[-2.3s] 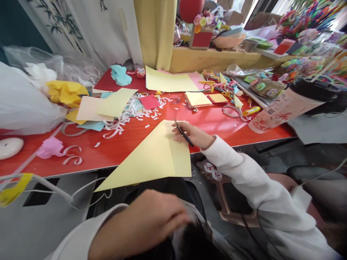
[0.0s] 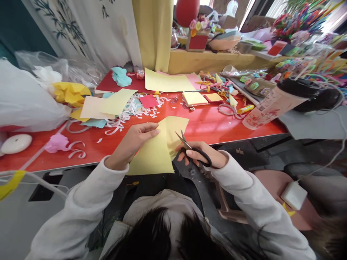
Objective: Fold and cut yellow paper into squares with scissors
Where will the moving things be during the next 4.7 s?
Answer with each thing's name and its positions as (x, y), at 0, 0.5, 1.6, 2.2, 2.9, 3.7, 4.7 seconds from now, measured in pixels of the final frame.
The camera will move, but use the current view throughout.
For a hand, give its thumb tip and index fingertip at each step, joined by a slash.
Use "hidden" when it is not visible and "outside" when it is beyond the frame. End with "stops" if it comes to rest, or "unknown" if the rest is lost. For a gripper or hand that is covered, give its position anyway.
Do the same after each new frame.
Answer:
black-handled scissors: (191, 149) (192, 135) (209, 142) (237, 130) (207, 124) stops
large yellow paper with diagonal fold: (153, 154) (165, 160) (184, 176) (168, 114) (155, 133) (164, 139) (173, 135)
yellow paper offcut strip: (177, 132) (185, 129) (129, 68) (118, 95) stops
left hand: (162, 132)/(161, 127) (176, 138)/(174, 133) (118, 57)/(125, 64) (134, 98)/(148, 81) (165, 151)/(165, 136) (144, 148)/(137, 135) (164, 163)/(162, 148)
right hand: (184, 152)/(179, 154) (176, 140)/(182, 130) (190, 151)/(195, 134) (215, 131)/(232, 119) (210, 128)/(209, 124) (186, 149)/(184, 157) (174, 150)/(174, 155)

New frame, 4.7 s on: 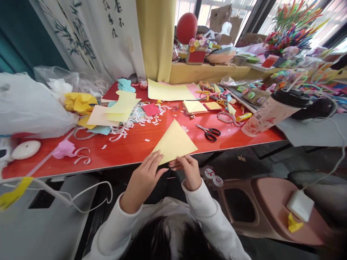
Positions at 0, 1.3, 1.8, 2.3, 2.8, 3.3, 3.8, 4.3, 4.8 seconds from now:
large yellow paper with diagonal fold: (175, 142) (159, 147) (163, 142) (164, 137) (160, 134) (158, 129) (154, 128) (154, 129) (156, 139)
left hand: (166, 169)/(164, 155) (136, 154)/(137, 145) (142, 161)/(148, 155) (143, 141)/(142, 142) (149, 139)/(144, 134) (146, 141)/(144, 133) (141, 143)/(144, 131) (143, 143)/(143, 129) (138, 154)/(144, 145)
right hand: (176, 156)/(176, 161) (184, 160)/(172, 156) (194, 151)/(188, 147) (163, 163)/(162, 144) (163, 153)/(161, 137) (166, 135)/(159, 131) (164, 132)/(157, 127) (165, 133)/(160, 129) (175, 137)/(179, 120)

